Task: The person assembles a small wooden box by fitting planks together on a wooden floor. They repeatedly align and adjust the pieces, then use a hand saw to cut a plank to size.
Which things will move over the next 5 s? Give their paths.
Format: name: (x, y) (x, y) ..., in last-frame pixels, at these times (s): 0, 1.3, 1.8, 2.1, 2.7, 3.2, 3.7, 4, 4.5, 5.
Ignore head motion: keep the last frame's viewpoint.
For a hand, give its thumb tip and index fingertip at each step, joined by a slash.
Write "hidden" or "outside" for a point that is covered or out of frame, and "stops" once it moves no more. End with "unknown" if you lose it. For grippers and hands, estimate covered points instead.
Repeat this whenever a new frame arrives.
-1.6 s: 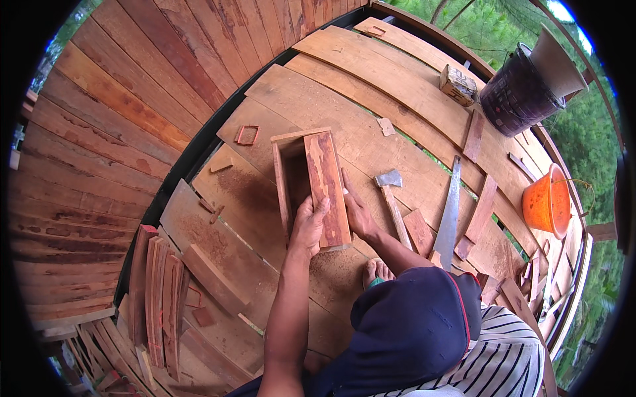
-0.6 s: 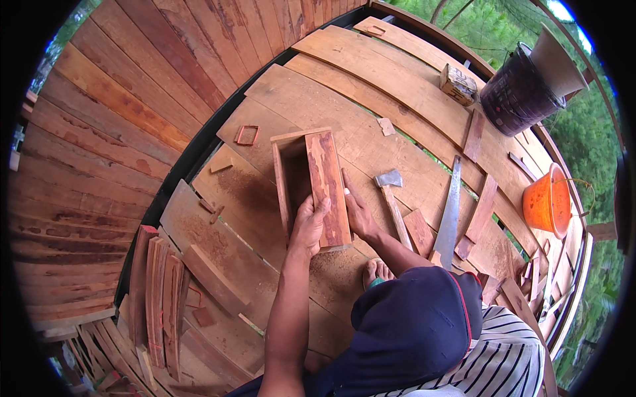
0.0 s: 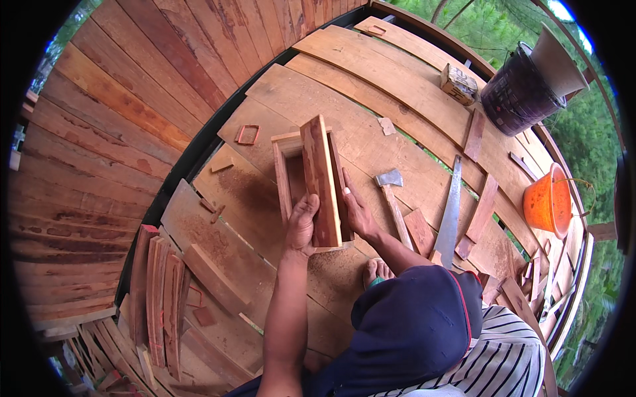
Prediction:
orange plank with dark bark streaks: (320, 183) (261, 213) (260, 212) (259, 212) (287, 185) (309, 187) (259, 185) (263, 188) (259, 189) (256, 188)
left hand: (313, 197)/(326, 191) (267, 226)/(282, 210) (267, 225)/(282, 208) (261, 225)/(279, 210) (286, 202)/(288, 189) (309, 197)/(308, 189) (257, 202)/(256, 189) (261, 204)/(260, 192) (256, 206)/(257, 193) (251, 207)/(251, 193)
right hand: (345, 190)/(345, 170) (348, 191)/(347, 170) (347, 190)/(348, 171) (346, 190)/(346, 170) (343, 191)/(344, 171) (342, 191)/(341, 170) (325, 200)/(342, 175) (326, 200)/(342, 172) (337, 201)/(339, 176) (317, 209)/(326, 169)

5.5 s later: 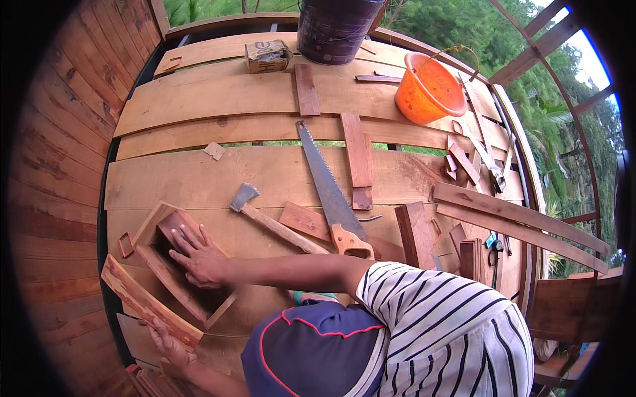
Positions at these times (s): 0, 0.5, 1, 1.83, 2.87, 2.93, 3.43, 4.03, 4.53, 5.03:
orange plank with dark bark streaks: (147, 304) (160, 289) (126, 279) (110, 380) outside (104, 395) (104, 383) (114, 387) (142, 392) (114, 366)
smooth reddish-brown plank: (357, 150) (349, 148) (157, 216) (105, 396) hidden hidden outside outside outside (115, 390)
left hand: (152, 322)/(148, 309) (173, 314)/(161, 288) (123, 312)/(133, 268) (107, 381)/(92, 333) outside/(94, 371) outside/(93, 372) outside/(90, 376) (117, 392)/(108, 383) outside/(124, 375) (116, 367)/(116, 348)
right hand: (190, 278)/(172, 251) (339, 164)/(353, 138) (185, 215)/(175, 181) (165, 372)/(124, 384) (172, 382)/(126, 382) (170, 376)/(123, 371) (172, 360)/(122, 354) (190, 371)/(141, 370) (180, 389)/(147, 367) (100, 366)/(100, 339)

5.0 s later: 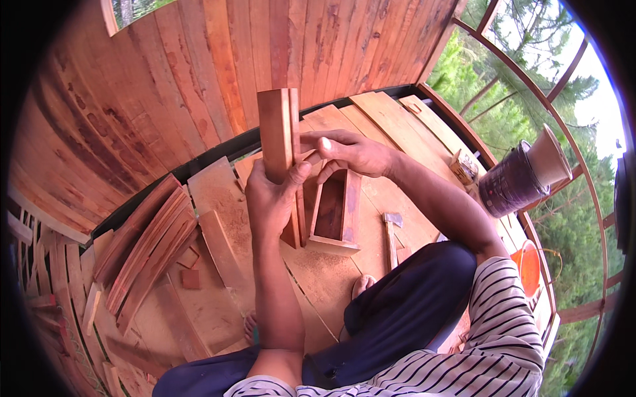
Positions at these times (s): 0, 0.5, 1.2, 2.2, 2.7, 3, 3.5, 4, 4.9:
orange plank with dark bark streaks: (278, 159) (299, 193) (274, 199) stops
smooth reddish-brown plank: (295, 159) (323, 194) (334, 197) (337, 203) stops
left hand: (304, 162)/(288, 161) (313, 184)/(309, 188) (284, 187)/(283, 197) (278, 186)/(281, 198) stops
right hand: (318, 146)/(292, 144) (333, 175)/(323, 183) (341, 181)/(336, 186) (345, 185)/(340, 192) (345, 187)/(338, 190) (345, 188)/(339, 192) stops

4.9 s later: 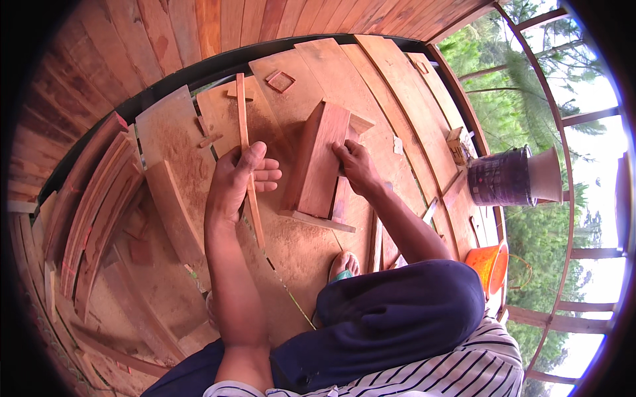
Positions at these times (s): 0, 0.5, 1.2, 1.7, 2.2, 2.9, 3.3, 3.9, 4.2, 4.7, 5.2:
orange plank with dark bark streaks: (247, 160) (246, 161) (251, 161) (319, 162) (312, 163) (318, 157) (323, 155) (337, 157) (340, 157) (341, 165) (335, 166)
smooth reddish-brown plank: (325, 161) (325, 160) (321, 159) (338, 135) (336, 128) (317, 135) (306, 140) (309, 146) (312, 148) (309, 154) (309, 153)
left hand: (258, 139)/(262, 154) (258, 139)/(262, 154) (261, 140)/(265, 156) (319, 138)/(315, 149) (308, 140)/(306, 145) (299, 152)/(298, 147) (300, 154)/(296, 140) (317, 160)/(297, 133) stops
right hand: (333, 141)/(330, 151) (333, 140)/(328, 147) (329, 141)/(325, 151) (326, 141)/(325, 148) (332, 141)/(331, 148) (321, 148)/(324, 156) (328, 146)/(325, 151) (346, 142)/(331, 145) (353, 144)/(338, 146) (350, 154)/(340, 156) (343, 155)/(333, 155)

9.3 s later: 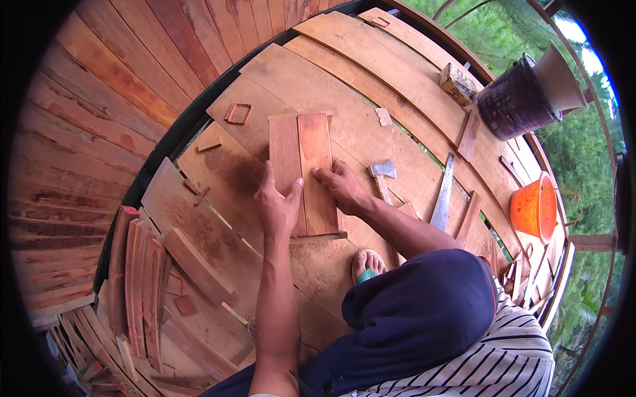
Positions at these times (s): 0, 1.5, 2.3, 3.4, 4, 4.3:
orange plank with dark bark streaks: (319, 174) (319, 168) (319, 181) (318, 165) (353, 152) (396, 191)
smooth reddish-brown plank: hidden (288, 176) (286, 187) (286, 176) (275, 180) (273, 177)
right hand: (313, 168)/(310, 163) (314, 180)/(314, 169) (315, 202)/(313, 193) (311, 180)/(310, 170) (331, 162)/(331, 148) (378, 190)/(370, 184)

